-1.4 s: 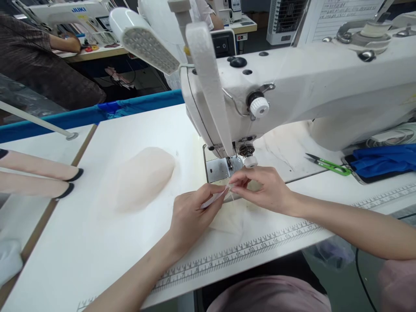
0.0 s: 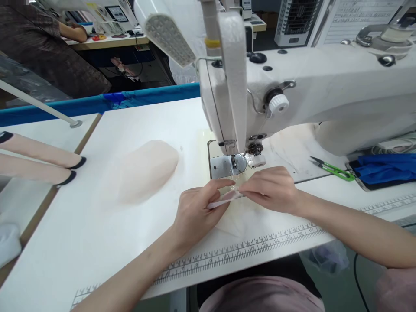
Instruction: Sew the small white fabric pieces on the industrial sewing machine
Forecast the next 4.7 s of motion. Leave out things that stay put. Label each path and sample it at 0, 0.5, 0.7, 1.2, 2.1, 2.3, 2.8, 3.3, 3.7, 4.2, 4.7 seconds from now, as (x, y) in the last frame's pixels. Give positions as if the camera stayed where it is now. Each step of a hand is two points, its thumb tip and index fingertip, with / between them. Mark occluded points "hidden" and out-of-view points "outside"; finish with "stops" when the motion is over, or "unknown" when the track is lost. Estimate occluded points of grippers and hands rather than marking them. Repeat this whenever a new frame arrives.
small sheer white fabric pieces: (227, 198) (228, 207) (227, 209) (227, 187) (229, 182) (228, 176) (229, 171) stops
left hand: (230, 193)/(233, 187) (229, 197)/(240, 196) (230, 203)/(238, 203) (227, 187)/(223, 162) (240, 204)/(243, 188) (239, 197)/(243, 181) (240, 192)/(240, 174) (242, 191)/(239, 172) (242, 192)/(237, 173) (242, 194)/(240, 176) (241, 191)/(240, 173)
right hand: (242, 190)/(241, 191) (243, 201)/(248, 206) (242, 206)/(244, 207) (238, 183)/(241, 186) (264, 169)/(255, 165) (260, 170)/(251, 169) (252, 176)/(243, 173) stops

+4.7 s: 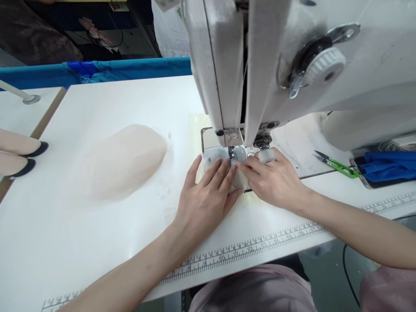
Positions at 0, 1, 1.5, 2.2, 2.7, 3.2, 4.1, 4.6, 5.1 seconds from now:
left hand: (239, 188)/(239, 167) (238, 183)/(238, 163) (227, 201)/(228, 192) (231, 169)/(231, 175) (233, 188)/(240, 178) (229, 190)/(241, 178) (227, 184)/(238, 172) (226, 182)/(239, 170) (227, 178)/(236, 166)
right hand: (252, 169)/(243, 167) (251, 166)/(243, 162) (248, 174)/(239, 175) (241, 162)/(239, 162) (246, 173)/(244, 178) (246, 173)/(244, 180) (241, 174)/(239, 167) (241, 173)/(239, 167) (241, 169)/(240, 163)

